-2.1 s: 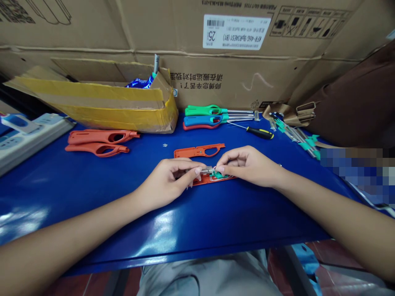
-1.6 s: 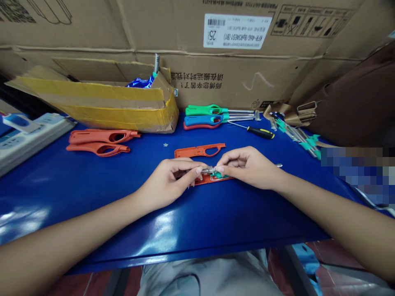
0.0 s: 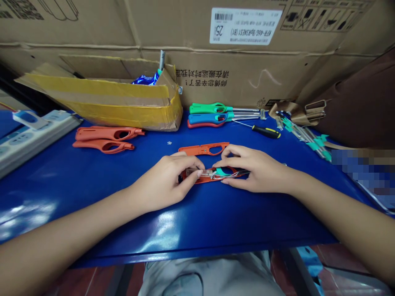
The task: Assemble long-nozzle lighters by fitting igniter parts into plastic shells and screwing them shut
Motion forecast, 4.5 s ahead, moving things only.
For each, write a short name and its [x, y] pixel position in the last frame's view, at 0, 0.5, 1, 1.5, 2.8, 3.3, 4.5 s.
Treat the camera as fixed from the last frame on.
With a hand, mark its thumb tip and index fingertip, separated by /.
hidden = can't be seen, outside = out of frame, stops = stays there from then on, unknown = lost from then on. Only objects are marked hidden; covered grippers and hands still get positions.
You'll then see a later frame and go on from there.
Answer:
left hand: [200, 173]/[206, 174] [202, 173]/[205, 175] [202, 179]/[206, 179] [204, 179]/[206, 178] [201, 180]/[207, 178] [203, 178]/[206, 173] [201, 180]/[217, 177]
right hand: [226, 181]/[215, 169] [226, 180]/[215, 169] [227, 180]/[216, 170] [229, 192]/[209, 178] [230, 173]/[217, 170] [230, 176]/[215, 167] [235, 172]/[222, 166]

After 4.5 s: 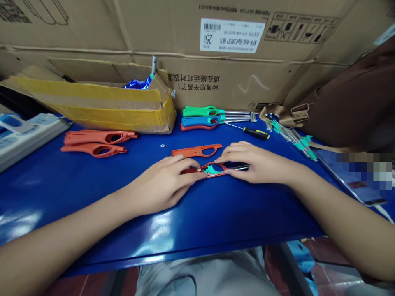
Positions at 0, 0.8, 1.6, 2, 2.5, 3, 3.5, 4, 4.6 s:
orange shell cover half: [196, 151] [196, 151] [205, 152] [204, 150] [205, 163] [204, 170] stops
left hand: [194, 181]/[210, 178] [191, 181]/[210, 176] [195, 173]/[202, 166] [187, 162]/[194, 148] [191, 172]/[196, 160] [188, 179]/[194, 173] [188, 180]/[194, 172] [189, 180]/[195, 173] [189, 177]/[195, 166]
right hand: [227, 173]/[214, 167] [231, 170]/[222, 168] [225, 155]/[225, 155] [223, 148]/[225, 147] [218, 169]/[212, 155] [218, 177]/[211, 165] stops

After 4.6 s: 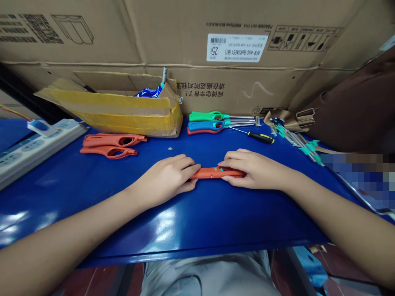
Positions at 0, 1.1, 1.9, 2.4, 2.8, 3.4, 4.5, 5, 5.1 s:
orange lighter body with metal nozzle: [211, 174] [212, 175] [216, 172] [214, 183] [214, 179] [209, 172] [208, 168] [203, 157] [203, 157]
orange shell cover half: [210, 171] [211, 174] [216, 169] [213, 182] [213, 177] [209, 170] [207, 167] [200, 156] [201, 156]
left hand: [195, 179]/[201, 169] [202, 179]/[204, 173] [214, 176]/[213, 168] [212, 193]/[212, 184] [208, 189]/[207, 180] [197, 180]/[204, 174] [201, 175]/[205, 167] [192, 162]/[194, 156] [192, 161]/[192, 156]
right hand: [224, 179]/[217, 169] [222, 183]/[214, 169] [224, 184]/[214, 168] [224, 189]/[213, 182] [224, 187]/[220, 179] [231, 175]/[235, 177] [233, 166]/[236, 164] [252, 160]/[253, 157] [251, 158]/[254, 158]

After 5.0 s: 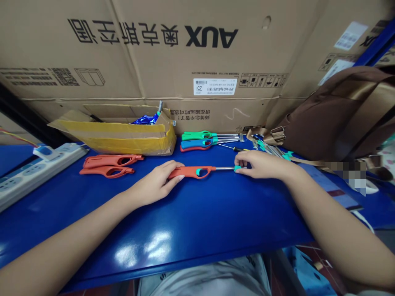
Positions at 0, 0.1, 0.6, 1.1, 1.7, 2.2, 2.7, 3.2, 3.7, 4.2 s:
orange lighter body with metal nozzle: [194, 172] [194, 172] [196, 179] [195, 179] [197, 185] [206, 183] [207, 185] [205, 189] [206, 188] [209, 187]
orange shell cover half: [192, 171] [192, 171] [195, 178] [193, 178] [195, 185] [204, 182] [205, 184] [204, 188] [205, 188] [207, 186]
black and yellow screwdriver: [240, 150] [240, 150] [240, 150] [240, 150] [240, 150] [240, 150] [240, 149] [197, 165] [195, 164] [212, 154]
green nozzle collar: [238, 169] [236, 168] [221, 172] [219, 173] [218, 178] [229, 178] [228, 178] [229, 179] stops
small silver screw: hidden hidden hidden hidden hidden hidden hidden [164, 167] [164, 168] [181, 153]
left hand: [184, 177]/[186, 171] [184, 176]/[185, 171] [189, 186]/[190, 177] [191, 187]/[193, 176] [193, 195]/[194, 184] [191, 192]/[194, 178] [191, 195]/[194, 184] [192, 200]/[199, 190] [192, 200]/[198, 189] [197, 192]/[198, 179]
right hand: [237, 172]/[239, 169] [236, 170]/[239, 171] [220, 174]/[222, 174] [217, 176]/[214, 177] [217, 181]/[218, 181] [227, 180]/[232, 176] [240, 152]/[239, 150] [197, 169]/[197, 167] [195, 168]/[195, 166] [212, 152]/[216, 151]

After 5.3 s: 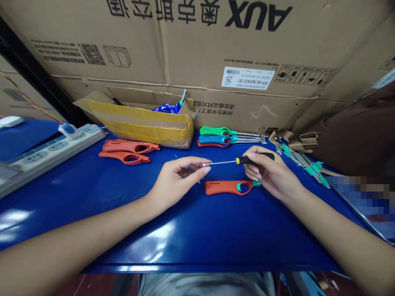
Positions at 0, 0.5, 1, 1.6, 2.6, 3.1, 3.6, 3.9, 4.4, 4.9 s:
black and yellow screwdriver: [246, 160] [263, 158] [256, 164] [255, 165] [236, 152] [226, 163] [226, 163] [226, 164] [225, 166] [225, 173]
small silver screw: [204, 165] [221, 183] [215, 186] [215, 186] [208, 187] [207, 190] [207, 190] [207, 191] hidden hidden
left hand: [211, 171]/[210, 164] [214, 182]/[219, 183] [217, 189]/[222, 189] [217, 190]/[222, 190] [213, 200]/[220, 179] [217, 206]/[221, 188] [217, 205]/[221, 188] [217, 206]/[221, 188] [217, 205]/[221, 188] [215, 203]/[225, 190]
right hand: [245, 153]/[248, 159] [268, 141]/[262, 150] [257, 151]/[255, 160] [255, 153]/[254, 161] [227, 159]/[246, 122] [221, 163]/[232, 138] [222, 164]/[232, 140] [222, 165]/[232, 140] [219, 170]/[228, 143] [222, 182]/[224, 155]

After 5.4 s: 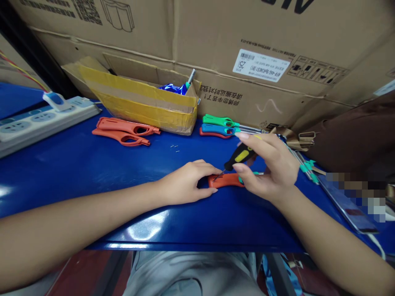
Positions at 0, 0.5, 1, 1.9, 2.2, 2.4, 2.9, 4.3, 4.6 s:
black and yellow screwdriver: [238, 158] [240, 160] [248, 160] [246, 155] [250, 158] [254, 160] [253, 167] [254, 161] [248, 154]
right hand: [232, 165]/[239, 137] [249, 162]/[238, 136] [240, 160]/[242, 140] [254, 157]/[241, 128] [253, 162]/[242, 139] [239, 163]/[244, 147] [253, 171]/[242, 149] [238, 166]/[239, 148] [245, 153]/[243, 136]

